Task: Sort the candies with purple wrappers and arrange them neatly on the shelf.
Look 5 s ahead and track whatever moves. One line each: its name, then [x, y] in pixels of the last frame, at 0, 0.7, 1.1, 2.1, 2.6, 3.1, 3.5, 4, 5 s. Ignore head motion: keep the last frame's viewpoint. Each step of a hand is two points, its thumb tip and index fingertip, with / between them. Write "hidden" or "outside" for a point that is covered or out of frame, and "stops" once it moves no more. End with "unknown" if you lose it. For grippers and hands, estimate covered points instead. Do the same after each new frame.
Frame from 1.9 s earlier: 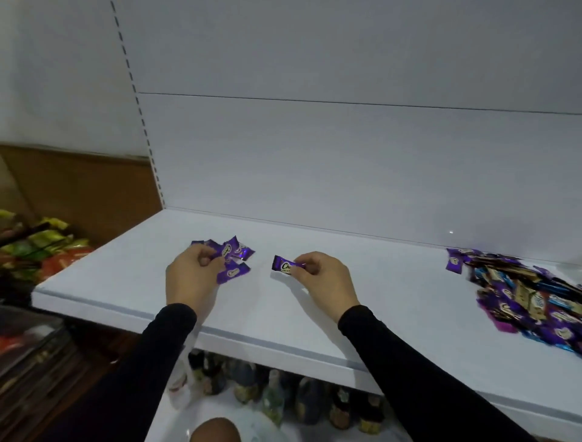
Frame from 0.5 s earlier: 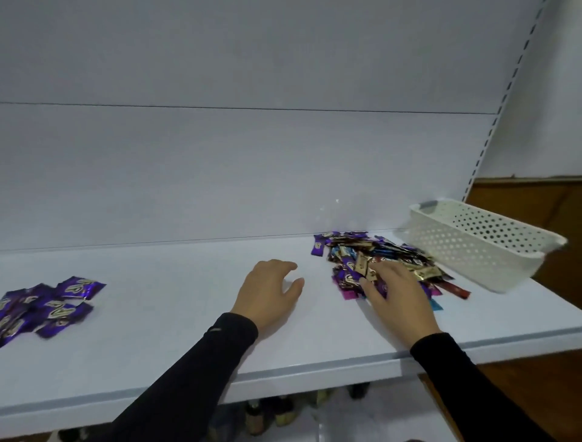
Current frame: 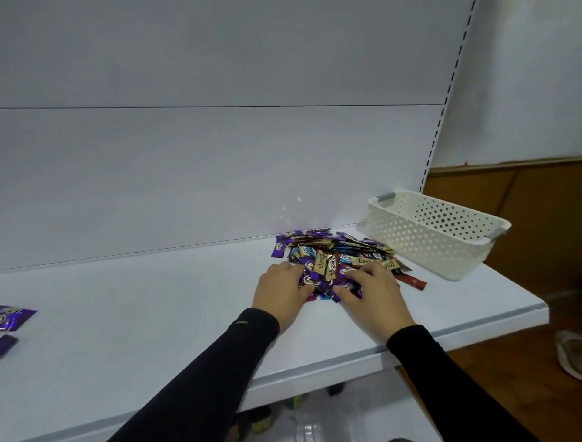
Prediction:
purple wrapped candy: [312, 279] [274, 282] [135, 292] hidden hidden hidden hidden hidden hidden
purple wrapped candy: [346, 288] [329, 287] [230, 286] [48, 323] stops
bunch of purple wrapped candies: hidden hidden hidden hidden hidden [283, 238] [271, 242] [260, 233] [270, 263]
left hand: [313, 279]/[303, 268] [266, 290]/[267, 283] [121, 299]/[126, 298] [31, 306]/[29, 298] [234, 262]/[231, 248] [283, 242]/[283, 239] [267, 246]/[269, 235] [258, 236]/[260, 237] [271, 255]/[272, 256]
right hand: [334, 287]/[343, 278] [321, 286]/[323, 286] [224, 293]/[218, 283] [127, 298]/[128, 287] [279, 268]/[280, 256] [308, 228]/[309, 224] [293, 222]/[302, 231] [278, 232]/[290, 231] [296, 247]/[303, 246]

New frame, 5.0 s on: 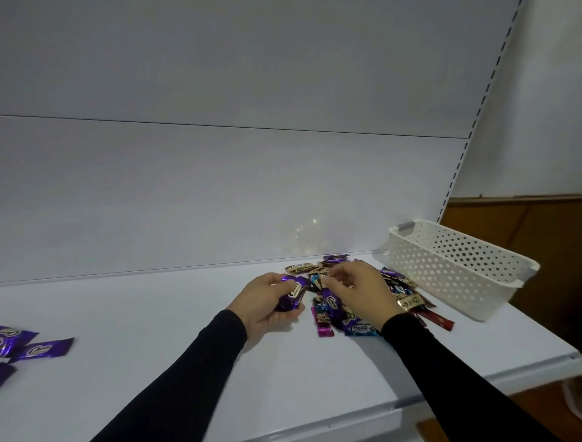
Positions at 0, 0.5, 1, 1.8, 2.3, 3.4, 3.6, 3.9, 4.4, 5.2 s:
bunch of purple wrapped candies: [292, 293] [286, 310] [322, 322] [338, 322] [331, 325] [204, 327] [82, 337] outside outside hidden
left hand: [294, 284]/[294, 285] [294, 317]/[288, 299] [329, 310]/[330, 306] [348, 314]/[340, 299] [339, 319]/[334, 301] [212, 322]/[208, 308] [93, 335]/[82, 321] outside outside outside
right hand: [321, 278]/[327, 276] [326, 300]/[333, 296] [333, 328]/[341, 316] [398, 318]/[401, 312] [400, 319]/[399, 323] [240, 333]/[241, 316] [162, 353]/[168, 325] [16, 398]/[35, 343] outside/[19, 358] outside

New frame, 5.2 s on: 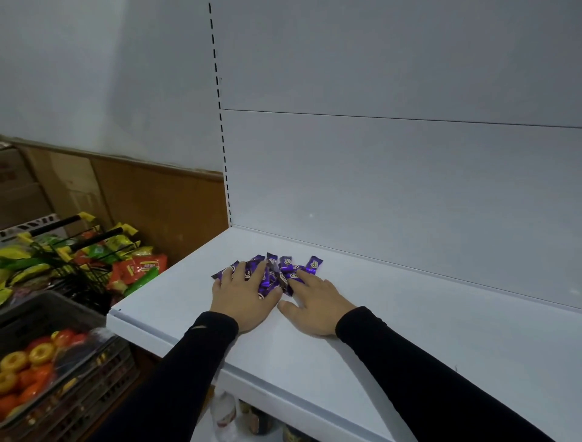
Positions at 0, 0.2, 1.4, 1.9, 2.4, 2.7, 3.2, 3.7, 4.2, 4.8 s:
left hand: [279, 286]/[262, 258] [278, 281]/[261, 255] [448, 314]/[426, 291] outside outside outside outside outside outside outside
right hand: [279, 300]/[281, 283] [293, 283]/[298, 265] [526, 349]/[521, 317] outside outside outside outside outside outside outside

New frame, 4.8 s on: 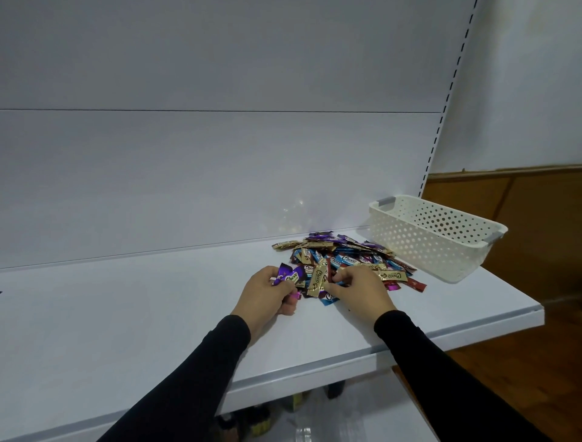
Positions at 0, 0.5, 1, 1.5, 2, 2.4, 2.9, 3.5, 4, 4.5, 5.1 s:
bunch of purple wrapped candies: [288, 276] [291, 274] [307, 266] [306, 241] [306, 243] [301, 246] [293, 247] [277, 247] [270, 256] [153, 274] outside
left hand: [290, 284]/[292, 282] [292, 287]/[294, 273] [304, 271]/[309, 261] [310, 240]/[304, 235] [309, 242]/[302, 237] [307, 249]/[300, 243] [299, 247]/[293, 243] [284, 248]/[277, 245] [266, 245]/[269, 248] [164, 282]/[148, 267] outside
right hand: [323, 284]/[333, 286] [346, 258]/[345, 254] [333, 258]/[332, 257] [358, 226]/[357, 224] [362, 245]/[360, 244] [344, 238]/[339, 237] [334, 237]/[332, 234] [333, 235]/[333, 236] [293, 258]/[288, 250] [203, 286]/[203, 271] outside

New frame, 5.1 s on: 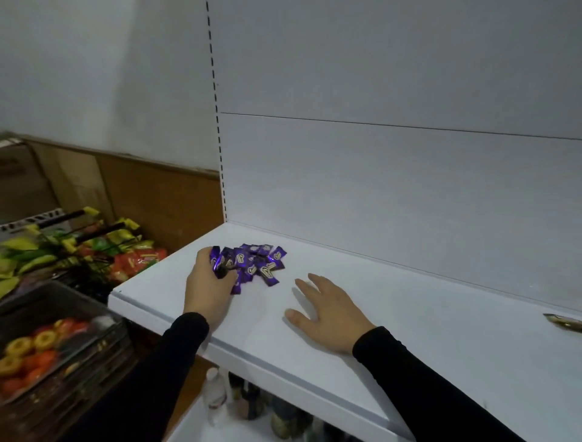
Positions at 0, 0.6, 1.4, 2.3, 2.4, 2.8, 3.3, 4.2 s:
left hand: [233, 271]/[220, 251] [250, 270]/[231, 250] [324, 260]/[314, 245] outside outside outside outside outside
right hand: [289, 309]/[298, 277] [279, 313]/[292, 286] [357, 301]/[368, 270] outside outside outside outside outside

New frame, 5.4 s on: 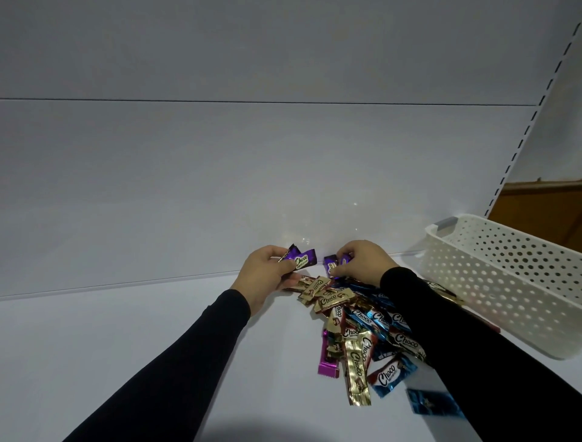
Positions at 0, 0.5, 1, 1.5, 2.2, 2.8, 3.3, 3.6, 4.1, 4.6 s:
bunch of purple wrapped candies: [298, 259] [293, 257] [289, 260] [287, 264] [284, 268] [287, 266] [246, 301] [66, 333] outside outside
left hand: [294, 262]/[292, 257] [288, 262]/[286, 257] [287, 265]/[290, 258] [287, 267]/[281, 257] [284, 270]/[277, 260] [288, 270]/[282, 261] [247, 312]/[239, 289] [80, 341]/[55, 315] outside outside
right hand: [328, 273]/[337, 260] [336, 260]/[339, 255] [309, 262]/[310, 246] [327, 252]/[328, 245] [326, 268]/[329, 271] [333, 254]/[334, 255] [281, 293]/[284, 298] [174, 356]/[188, 313] outside outside

